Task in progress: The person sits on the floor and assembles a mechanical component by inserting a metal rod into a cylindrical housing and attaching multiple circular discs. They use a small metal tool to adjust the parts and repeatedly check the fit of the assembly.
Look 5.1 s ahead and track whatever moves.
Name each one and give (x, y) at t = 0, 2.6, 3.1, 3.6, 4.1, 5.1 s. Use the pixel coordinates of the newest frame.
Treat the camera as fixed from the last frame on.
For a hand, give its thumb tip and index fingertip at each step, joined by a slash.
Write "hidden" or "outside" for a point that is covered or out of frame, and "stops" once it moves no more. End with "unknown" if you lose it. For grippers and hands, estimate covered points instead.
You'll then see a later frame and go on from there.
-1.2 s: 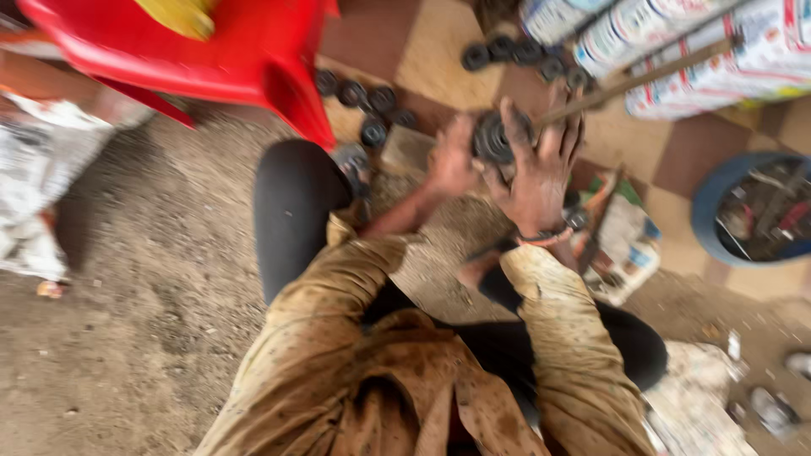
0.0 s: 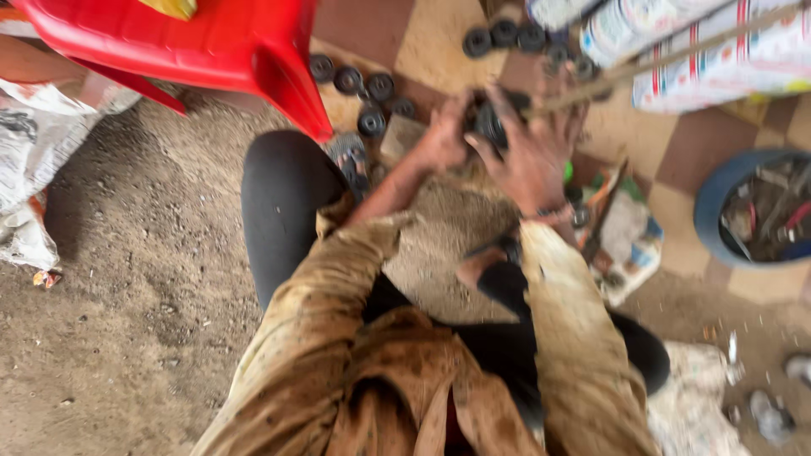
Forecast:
black cylindrical housing with metal rod: (497, 122) (458, 133) (464, 134) (470, 135) (466, 137) (462, 136)
left hand: (493, 145)/(493, 77) (448, 139)/(439, 79) (456, 165)/(459, 96) (457, 144)/(468, 121) (452, 133)/(457, 122) (448, 133)/(456, 123)
right hand: (474, 141)/(504, 88) (547, 162)/(530, 153) (446, 164)/(509, 131) (433, 155)/(496, 120) (430, 159)/(498, 121) (425, 160)/(493, 120)

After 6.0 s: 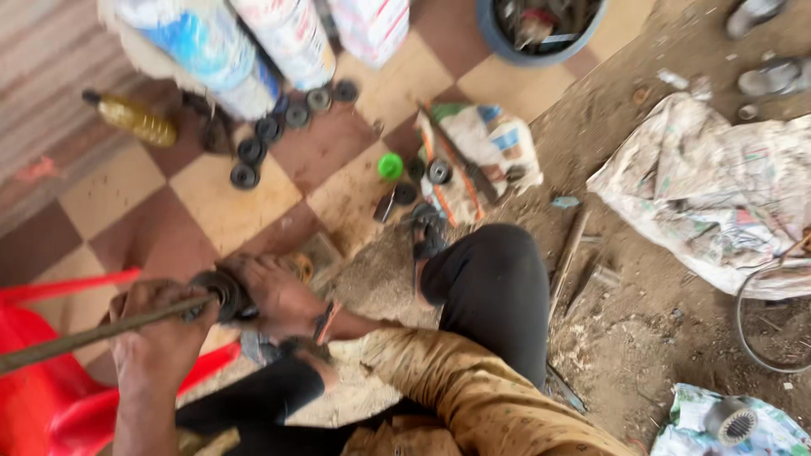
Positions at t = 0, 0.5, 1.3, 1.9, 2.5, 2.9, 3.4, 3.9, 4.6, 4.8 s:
black cylindrical housing with metal rod: (231, 291) (231, 288) (247, 280) (246, 281) (249, 282) (235, 283) (238, 282) (246, 278) (253, 280) (261, 306)
black cupped disc: (245, 176) (245, 176) (245, 176) (245, 176) (245, 176) (245, 176) (245, 176) (245, 176) (256, 172) (260, 171)
left hand: (214, 301)/(201, 292) (252, 307)/(198, 265) (257, 294)/(188, 264) (256, 292)/(187, 261) (260, 292)/(183, 257) (261, 286)/(183, 258) (263, 282)/(190, 272) (265, 300)/(193, 272) (241, 307)/(207, 301) (221, 342)/(211, 335)
right hand: (236, 323)/(224, 261) (243, 320)/(228, 251) (334, 373)/(345, 351) (352, 388)/(364, 369) (349, 394)/(363, 374) (355, 422)/(367, 399) (373, 408)/(398, 394) (309, 248)/(312, 246) (238, 192)/(227, 180) (261, 189)/(245, 183)

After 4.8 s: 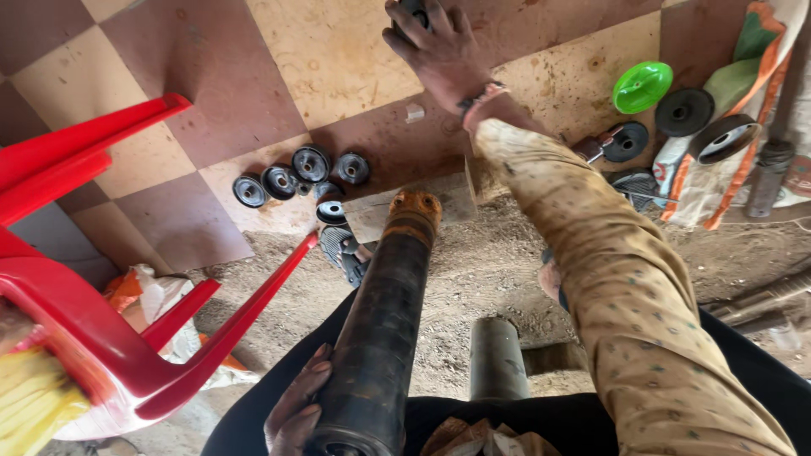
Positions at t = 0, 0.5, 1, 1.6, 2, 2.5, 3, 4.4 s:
black cylindrical housing with metal rod: (380, 329) (383, 346) (385, 346) (384, 349) (387, 358) (392, 390) (390, 398) (384, 329)
dark flat disc with center hole: hidden hidden hidden (543, 78) (515, 139) (483, 207) (474, 238) (473, 225)
black cupped disc: (412, 14) (481, 61) stops
left hand: (328, 406)/(310, 365) (397, 433)/(332, 404) (394, 450)/(331, 416) (409, 443)/(323, 414) (406, 428)/(312, 426) (415, 429)/(316, 431) (412, 428)/(328, 422) (394, 355)/(318, 337)

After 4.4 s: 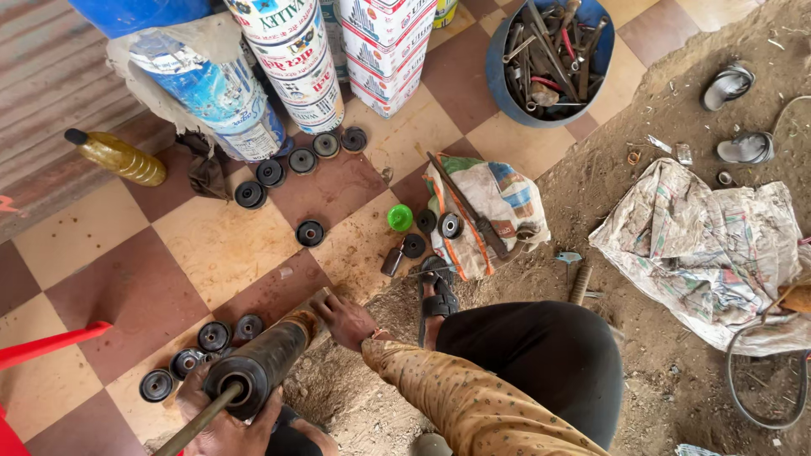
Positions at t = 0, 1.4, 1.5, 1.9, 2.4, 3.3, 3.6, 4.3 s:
right hand: (328, 324)/(311, 297) (317, 319)/(307, 293) (326, 328)/(303, 297) (319, 324)/(317, 306) (317, 314)/(324, 304) (313, 318)/(305, 298) (325, 326)/(308, 301) (325, 317)/(320, 300)

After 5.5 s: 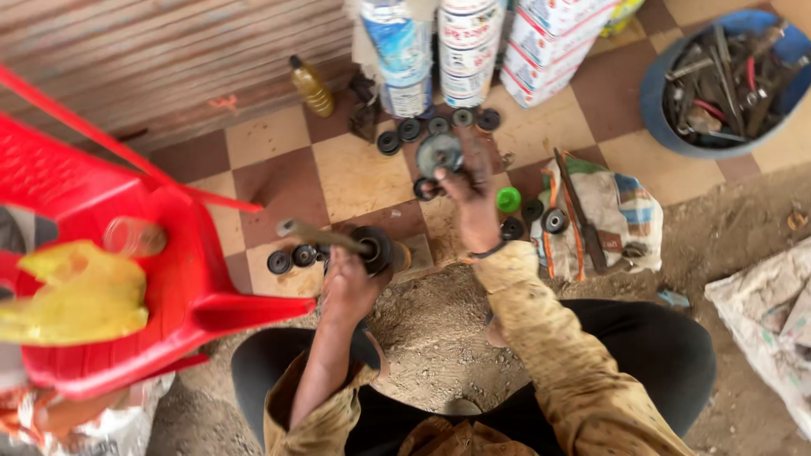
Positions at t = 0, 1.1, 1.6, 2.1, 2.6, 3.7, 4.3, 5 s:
black cylindrical housing with metal rod: (375, 251) (367, 243) (368, 247) (369, 246) (368, 244) (368, 248) (373, 250) (363, 272)
dark flat disc with center hole: (440, 156) (370, 146) (373, 132) (377, 119) (372, 135) (355, 163) (369, 241) (367, 258)
left hand: (394, 271)/(353, 236) (386, 264)/(338, 224) (391, 268)/(343, 226) (393, 268)/(346, 226) (390, 265)/(343, 224) (394, 267)/(345, 228) (396, 265)/(347, 227) (372, 264)/(353, 248)
right hand: (442, 184)/(458, 144) (294, 246)/(300, 181) (280, 209)/(282, 147) (291, 199)/(276, 208) (283, 229)/(304, 176) (299, 245)/(294, 188) (302, 214)/(326, 141) (339, 234)/(347, 206)

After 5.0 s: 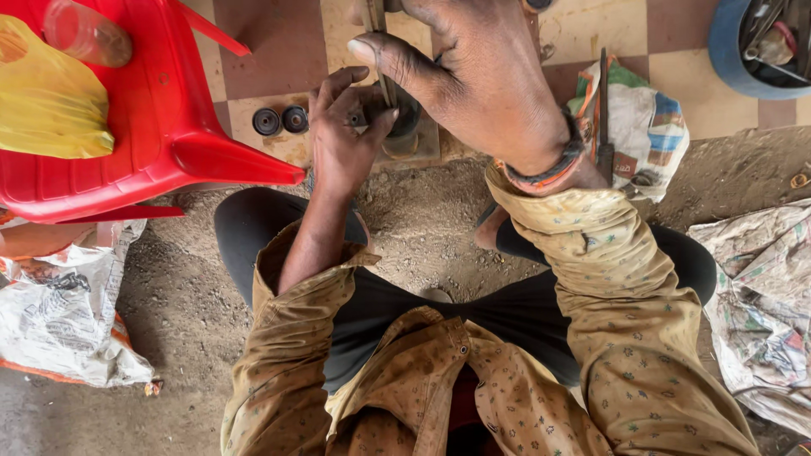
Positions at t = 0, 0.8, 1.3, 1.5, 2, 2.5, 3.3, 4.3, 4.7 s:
black cylindrical housing with metal rod: (395, 120) (403, 113) (408, 106) (410, 106) (423, 102) (421, 107) (400, 116) stops
thin metal strip tool: hidden hidden (534, 155) (532, 163) hidden hidden (499, 156) (430, 154) (456, 145)
right hand: (391, 45)/(408, 6) (527, 154)/(539, 140) (517, 172)/(540, 162) (518, 174)/(543, 164) (551, 149)/(558, 142) (550, 85)/(565, 75) (521, 107)/(522, 75) (412, 168)/(403, 161) (437, 162)/(434, 149)

